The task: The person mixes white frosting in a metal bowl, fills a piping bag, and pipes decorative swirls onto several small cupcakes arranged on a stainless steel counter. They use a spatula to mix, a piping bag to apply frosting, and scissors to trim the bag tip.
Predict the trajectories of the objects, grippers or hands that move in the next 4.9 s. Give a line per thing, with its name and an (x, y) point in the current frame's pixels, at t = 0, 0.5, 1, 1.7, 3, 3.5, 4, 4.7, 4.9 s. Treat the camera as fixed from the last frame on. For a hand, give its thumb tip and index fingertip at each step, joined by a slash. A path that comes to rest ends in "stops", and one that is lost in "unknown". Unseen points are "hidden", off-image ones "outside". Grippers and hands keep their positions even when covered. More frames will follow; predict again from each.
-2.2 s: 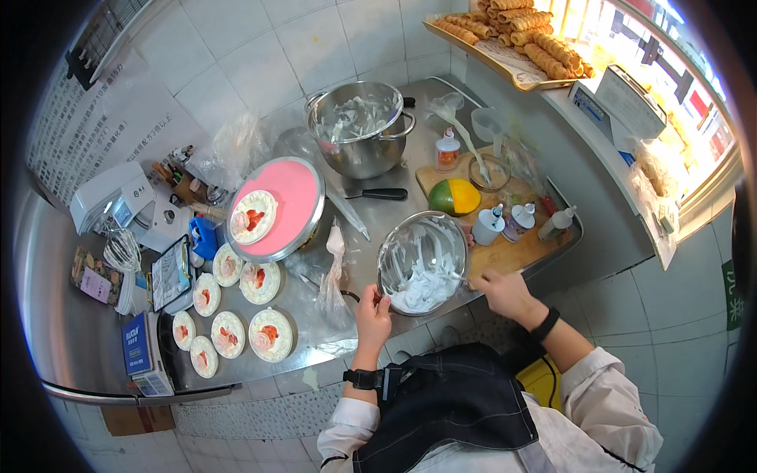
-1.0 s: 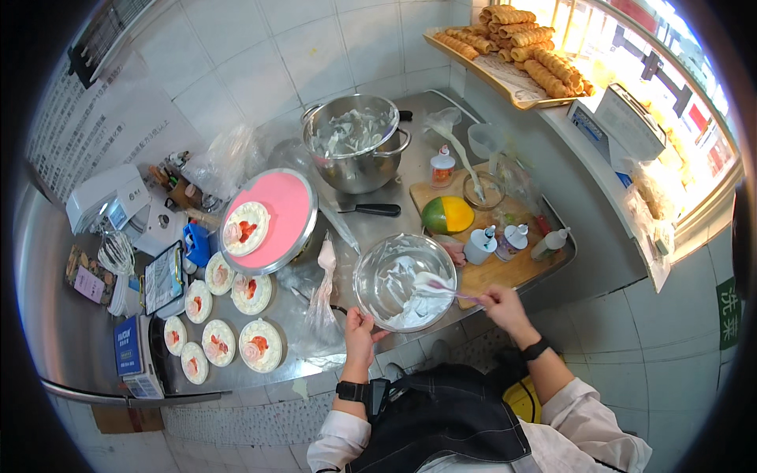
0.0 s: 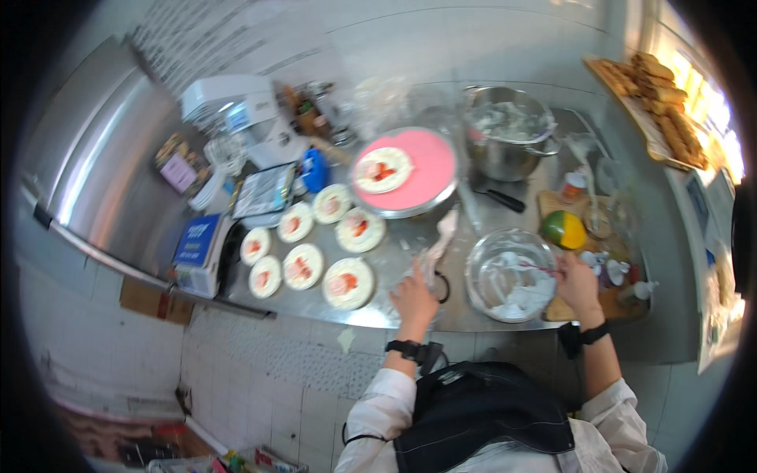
clear plastic piping bag: (433, 252) (433, 238) (525, 340) (629, 365) (617, 246) (580, 279) (577, 285) (612, 257) (597, 279)
left hand: (436, 297)/(414, 262) (422, 259)/(414, 249) (524, 292)/(528, 279) (622, 377)/(631, 362) (584, 231)/(585, 211) (579, 311)/(570, 283) (567, 320)/(560, 290) (579, 261)/(580, 230) (595, 301)/(590, 267)
right hand: (558, 273)/(562, 259) (576, 285)/(584, 265) (520, 292)/(533, 261) (571, 291)/(561, 305) (554, 256)/(545, 251) (515, 251)/(506, 244) (510, 253)/(511, 237) (555, 258)/(557, 226) (549, 267)/(547, 245)

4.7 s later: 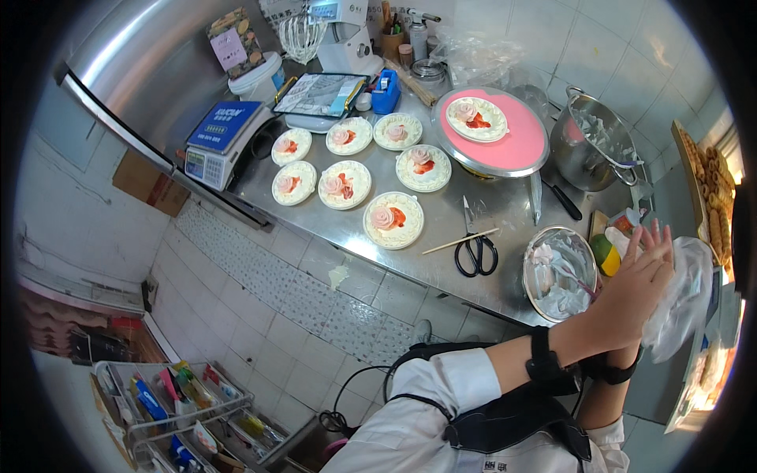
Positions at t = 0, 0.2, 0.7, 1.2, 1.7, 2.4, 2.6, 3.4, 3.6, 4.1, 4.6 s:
pink-handled spatula: (576, 279) (576, 279) (576, 279) (576, 279) (574, 282) (550, 316) (539, 315) (564, 301) (566, 307) (567, 302) (553, 313)
clear plastic piping bag: (668, 296) (650, 309) (610, 314) (422, 225) (485, 266) (484, 276) (484, 274) (485, 271) stops
left hand: (650, 287)/(660, 261) (645, 327)/(653, 295) (621, 347)/(640, 315) (451, 247)/(464, 248) (498, 268)/(502, 271) (489, 288)/(491, 278) (492, 286)/(492, 274) (488, 285)/(491, 271) (488, 283)/(490, 268) stops
right hand: (630, 276)/(639, 249) (620, 282)/(620, 261) (561, 257)/(569, 240) (508, 328)/(512, 286) (591, 303)/(596, 293) (561, 344)/(551, 342) (544, 354)/(548, 336) (562, 335)/(570, 319) (566, 334)/(576, 320) (566, 342)/(572, 319) (553, 342)/(560, 328)

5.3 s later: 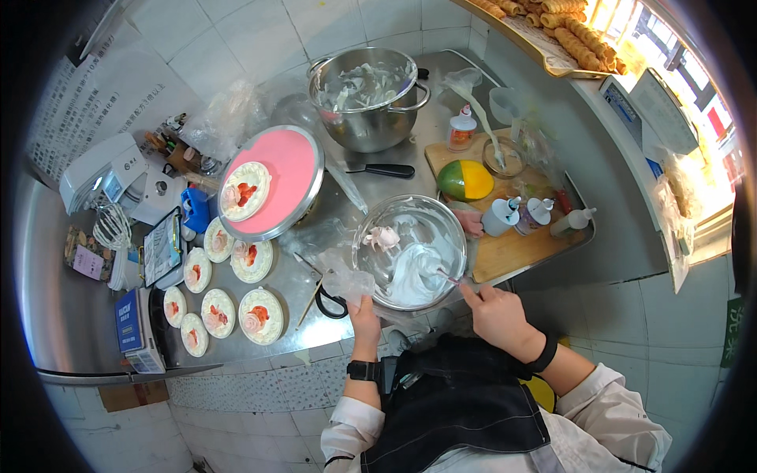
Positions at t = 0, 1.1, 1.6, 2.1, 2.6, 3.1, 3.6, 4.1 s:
pink-handled spatula: (445, 274) (452, 280) (452, 280) (452, 280) (440, 269) (459, 261) (438, 290) (436, 268)
clear plastic piping bag: (354, 284) (326, 390) (303, 375) (340, 350) (385, 320) (379, 321) (376, 324) (363, 323)
left hand: (362, 292)/(353, 278) (321, 397)/(317, 378) (294, 415)/(281, 393) (328, 370)/(324, 345) (397, 301)/(391, 301) (390, 307)/(386, 296) (387, 309)/(383, 306) (378, 309)/(374, 306)
right hand: (481, 307)/(468, 286) (335, 380)/(322, 385) (338, 336)/(331, 341) (384, 324)/(387, 321) (465, 293)/(470, 280) (490, 272)/(490, 269) (456, 295)/(460, 304) (471, 267)/(469, 278)

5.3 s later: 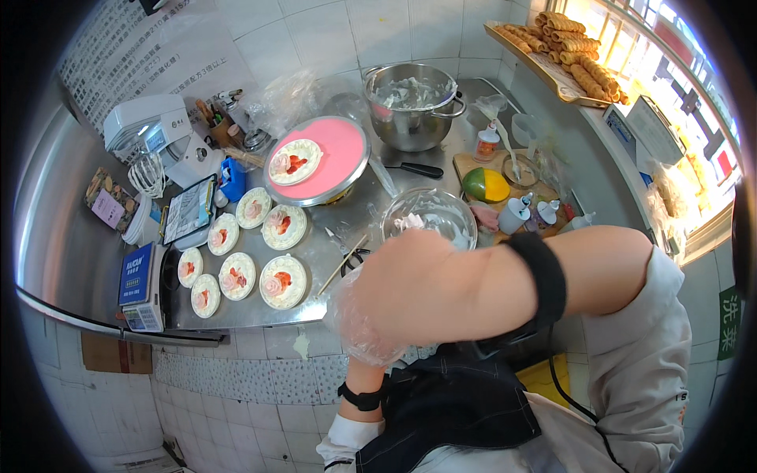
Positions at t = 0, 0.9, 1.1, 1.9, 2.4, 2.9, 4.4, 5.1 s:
pink-handled spatula: hidden (441, 266) (444, 278) (467, 249) (429, 250) (449, 251) (461, 248) (451, 269)
clear plastic piping bag: (355, 322) (402, 314) (401, 311) (372, 316) (384, 300) (393, 308) (370, 317) (416, 309)
left hand: (407, 304)/(395, 286) (420, 311)/(407, 289) (413, 303)/(405, 289) (395, 302)/(391, 283) (375, 285)/(391, 280) (403, 312)/(398, 296) (352, 318)/(362, 301) (412, 308)/(414, 290)
right hand: (409, 318)/(406, 306) (470, 274)/(475, 277) (467, 284)/(468, 295) (510, 247)/(497, 240) (460, 259)/(457, 251) (475, 263)/(472, 249) (502, 243)/(492, 243) (480, 268)/(480, 273)

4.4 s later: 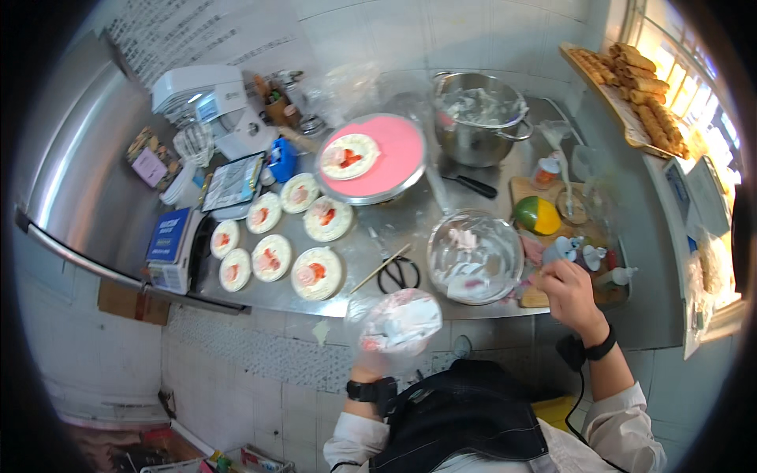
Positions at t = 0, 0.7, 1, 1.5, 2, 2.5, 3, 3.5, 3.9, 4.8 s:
pink-handled spatula: (503, 283) (482, 304) (475, 313) (500, 268) (486, 275) (509, 256) stops
clear plastic piping bag: (396, 328) (443, 328) (425, 327) (393, 337) (383, 334) (370, 351) (405, 310) (407, 302) (399, 347) (403, 323)
left hand: (379, 326)/(392, 310) (439, 326)/(446, 308) (400, 323)/(418, 309) (392, 349)/(394, 314) (360, 340)/(374, 307) (350, 363)/(359, 335) (385, 353)/(366, 306) (404, 343)/(411, 303) (416, 341)/(419, 315) (347, 329)/(355, 335)
right hand: (543, 285)/(533, 283) (515, 301)/(514, 306) (516, 316)/(510, 310) (536, 275)/(526, 271) (504, 294)/(497, 278) (406, 311)/(393, 313) (389, 367)/(379, 322) (391, 320)/(390, 294) (359, 355)/(351, 341) (464, 287)/(442, 285)

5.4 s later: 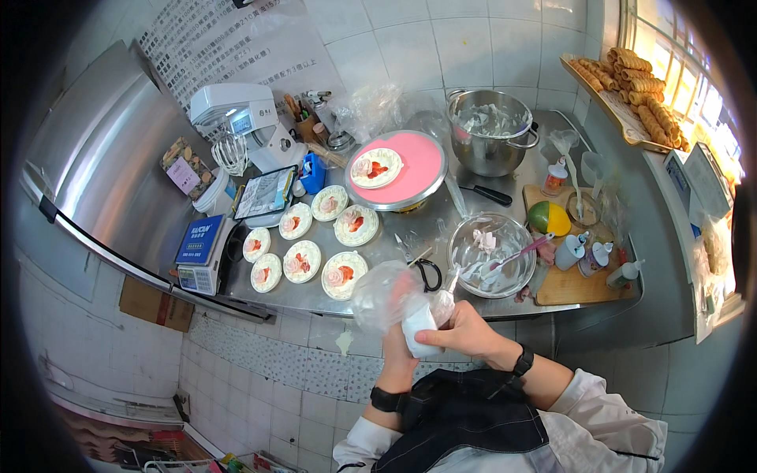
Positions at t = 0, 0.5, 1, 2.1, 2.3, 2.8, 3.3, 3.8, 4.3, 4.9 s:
clear plastic piping bag: (408, 313) (420, 298) (569, 303) (542, 287) (545, 281) (544, 286) (546, 284) (540, 275) (598, 294) (610, 256)
left hand: (401, 300)/(406, 279) (402, 293)/(413, 269) (547, 304)/(551, 270) (574, 338)/(579, 315) (582, 343)/(585, 326) (574, 356)/(585, 330) (568, 343)/(588, 317) (510, 278)/(531, 274) (403, 298)/(401, 290) (412, 277)/(406, 273)
right hand: (420, 326)/(417, 318) (439, 318)/(432, 305) (537, 302)/(534, 264) (528, 251)/(521, 260) (538, 253)/(526, 261) (547, 258)/(527, 273) (552, 251)/(530, 268) (608, 299)/(574, 253) (645, 306)/(638, 256) (648, 259)/(641, 242)

